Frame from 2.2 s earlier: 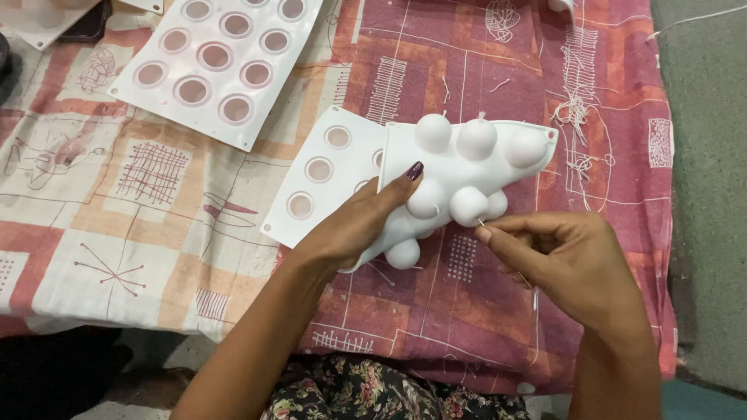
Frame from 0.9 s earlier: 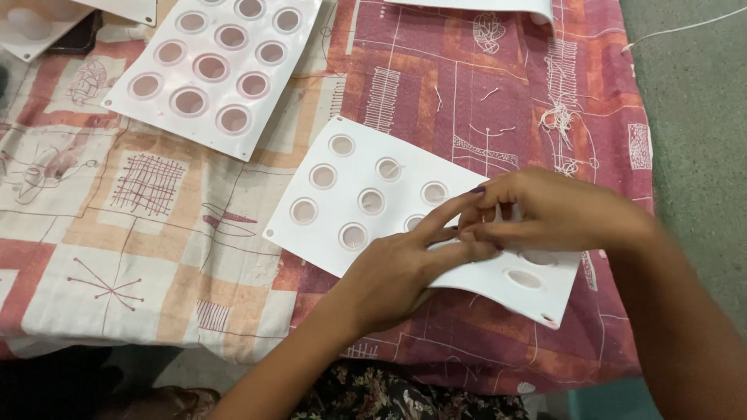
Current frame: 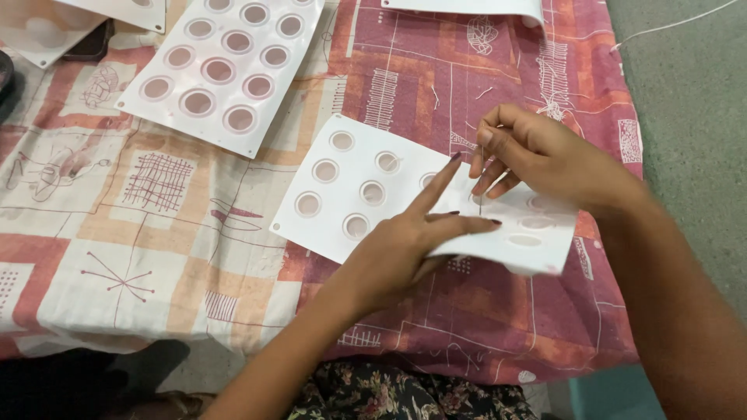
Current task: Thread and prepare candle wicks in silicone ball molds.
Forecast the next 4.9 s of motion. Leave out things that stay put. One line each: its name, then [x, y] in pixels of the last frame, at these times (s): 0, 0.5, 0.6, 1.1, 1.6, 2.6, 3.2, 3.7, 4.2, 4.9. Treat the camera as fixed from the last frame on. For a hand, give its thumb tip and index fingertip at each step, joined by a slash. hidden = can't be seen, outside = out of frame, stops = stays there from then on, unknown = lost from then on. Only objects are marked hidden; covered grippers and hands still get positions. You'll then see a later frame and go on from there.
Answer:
white silicone ball mold: [420, 204] [422, 219] [421, 220] [407, 198] [409, 171] [395, 150] [404, 159] stops
long metal needle: [481, 184] hidden hidden hidden hidden hidden [553, 214] hidden hidden hidden
left hand: [464, 245]/[490, 229] [459, 279]/[496, 270] [459, 281]/[493, 270] [472, 245]/[506, 234] [465, 212]/[493, 191] [359, 13]/outside [532, 164]/[526, 148] [557, 165]/[552, 154] [556, 155]/[561, 154] [565, 151]/[564, 151]
right hand: [487, 132]/[476, 149] [488, 240]/[498, 230] [484, 250]/[489, 228] [477, 233]/[480, 228] [504, 217]/[498, 212] [484, 237]/[474, 244] [623, 167]/[623, 163] [606, 164]/[606, 159] [576, 177]/[580, 169] [577, 168]/[583, 163]

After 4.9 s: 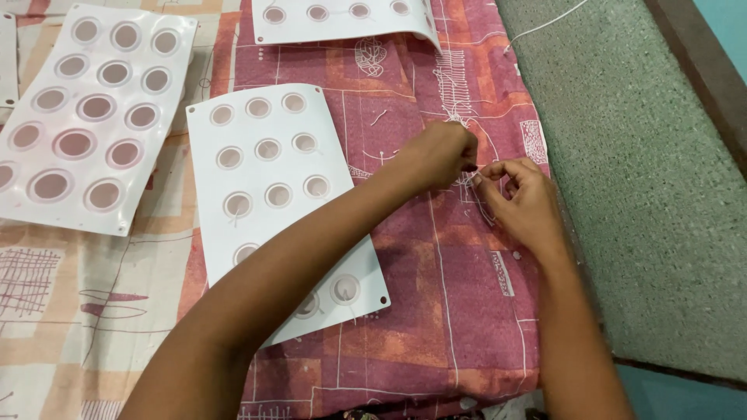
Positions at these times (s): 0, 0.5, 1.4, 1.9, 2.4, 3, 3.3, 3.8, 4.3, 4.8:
long metal needle: hidden hidden hidden [335, 283] [325, 281] [313, 277] [353, 281] [436, 288] [343, 270] [344, 264]
short white wick: [473, 174] [468, 162] hidden hidden hidden hidden [322, 273] [321, 266] [321, 260] [316, 255]
left hand: [467, 163]/[467, 162] [453, 153]/[443, 154] [283, 265]/[289, 244] [284, 276]/[306, 265] [292, 285]/[298, 267] [286, 305]/[269, 250] [310, 288]/[322, 265] [307, 273]/[325, 259] [303, 273]/[321, 260] [299, 271]/[317, 258]
right hand: [478, 181]/[485, 173] [472, 191]/[481, 161] [385, 285]/[381, 277] [339, 300]/[334, 298] [335, 281]/[333, 259] [341, 271]/[339, 260] [348, 272]/[346, 261] [452, 290]/[409, 285] [362, 289]/[365, 273] [368, 295]/[368, 285]

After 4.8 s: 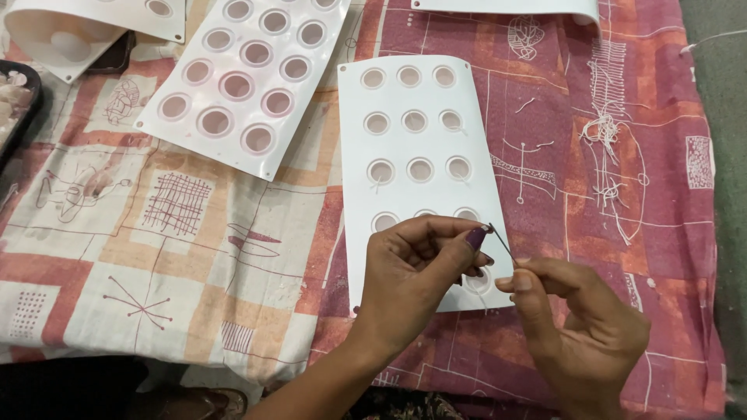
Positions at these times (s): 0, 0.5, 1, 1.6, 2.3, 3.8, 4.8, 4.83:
long metal needle: [502, 241] [495, 245] [491, 245] [489, 244] [489, 246] [494, 264] [502, 258] [502, 258]
short white wick: [486, 228] [482, 228] hidden hidden hidden hidden [487, 246] [488, 246]
left hand: [468, 240]/[481, 230] [471, 241]/[480, 232] [471, 241]/[477, 232] [468, 241]/[477, 233] [469, 241]/[482, 239] [476, 256]/[484, 250] stops
right hand: [526, 278]/[526, 268] [512, 278]/[513, 268] [498, 283]/[501, 268] [494, 282]/[498, 267] [489, 284]/[489, 275] [501, 297]/[495, 288] [522, 286]/[520, 267] [523, 286]/[521, 268]

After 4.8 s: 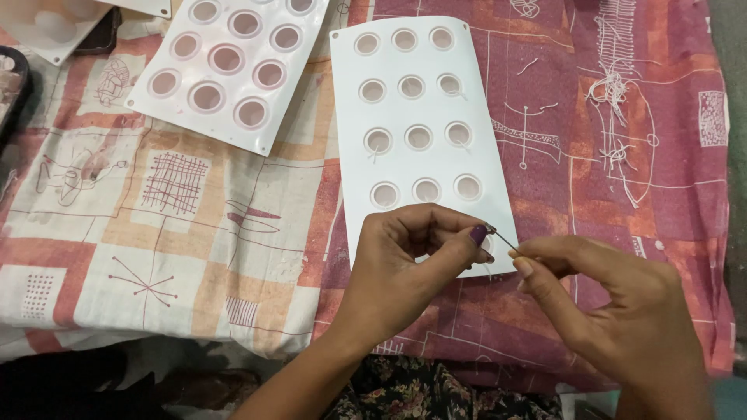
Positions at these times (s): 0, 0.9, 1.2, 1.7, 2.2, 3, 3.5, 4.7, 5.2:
long metal needle: [504, 240] [497, 247] [494, 242] [495, 244] [498, 246] [494, 244] [501, 224] [506, 226] [589, 216]
short white wick: [487, 229] hidden hidden hidden [491, 232] [486, 224] [502, 198] [510, 204] [554, 199]
left hand: [477, 238]/[484, 233] [474, 231]/[485, 232] [472, 233]/[486, 230] [476, 234]/[488, 233] [477, 240]/[490, 237] [470, 236]/[482, 230] [480, 240]/[473, 207] [478, 235]/[474, 224] [477, 282]/[457, 200]
right hand: [527, 270]/[524, 250] [504, 290]/[496, 271] [493, 285]/[488, 270] [499, 284]/[492, 268] [509, 283]/[503, 266] [506, 281]/[506, 256] [515, 265]/[521, 244] [520, 264]/[525, 243] [617, 238]/[621, 231]

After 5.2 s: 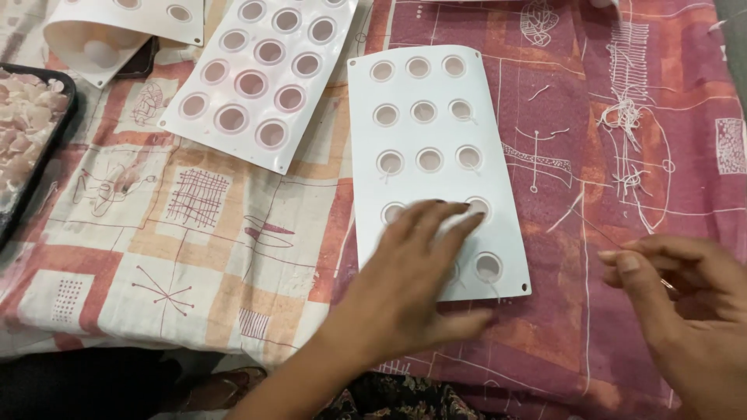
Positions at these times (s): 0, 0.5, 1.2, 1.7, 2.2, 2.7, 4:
white silicone ball mold: [430, 167] [422, 167] [409, 161] [406, 162] [413, 165] [417, 167] [409, 169]
long metal needle: [601, 232] [642, 244] [438, 217] [436, 210] [439, 221] [446, 221] [460, 233]
short white wick: [565, 215] [602, 235] hidden hidden hidden hidden hidden
left hand: [484, 294]/[466, 213] [474, 304]/[466, 194] [330, 208]/[374, 182] [333, 210]/[380, 185] [363, 228]/[398, 179] [362, 227]/[407, 191] [397, 244]/[427, 191]
right hand: [630, 255]/[635, 248] [681, 268]/[666, 274] [458, 238]/[453, 221] [448, 234]/[443, 225] [451, 247]/[452, 243] [459, 245]/[460, 241] [473, 250]/[463, 229]

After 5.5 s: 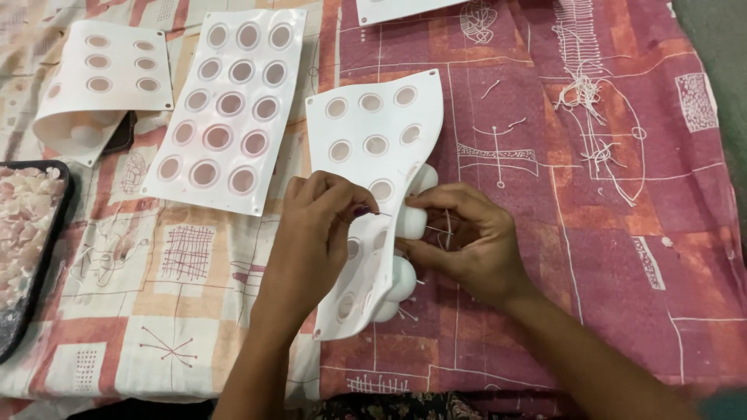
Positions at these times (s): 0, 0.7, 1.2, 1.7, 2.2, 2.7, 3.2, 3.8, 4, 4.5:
white silicone ball mold: [376, 196] [392, 194] [392, 194] [385, 193] [383, 194] [380, 195] [373, 198] [389, 207] [389, 207] [406, 198]
long metal needle: [381, 215] [373, 206] [369, 206] [359, 206] [358, 206] [319, 184] [368, 192] [460, 237] [490, 252] hidden
short white wick: [448, 228] [454, 241] [455, 241] [432, 223] [431, 223] [431, 224] [430, 225] [442, 242] [446, 248] [461, 235]
left hand: [354, 215]/[371, 205] [322, 194]/[340, 184] [316, 190]/[328, 185] [311, 203]/[326, 191] [306, 204]/[318, 192] [269, 203]/[275, 193] [336, 215]/[353, 219] [414, 256]/[409, 248] [428, 285]/[412, 254] [377, 269]/[344, 238]
right hand: [406, 250]/[410, 204] [411, 245]/[417, 206] [412, 247]/[417, 201] [431, 232]/[431, 214] [437, 222]/[433, 219] [441, 222]/[438, 216] [442, 229]/[435, 220] [448, 275]/[448, 235] [497, 244]/[497, 227] [480, 180]/[497, 137]

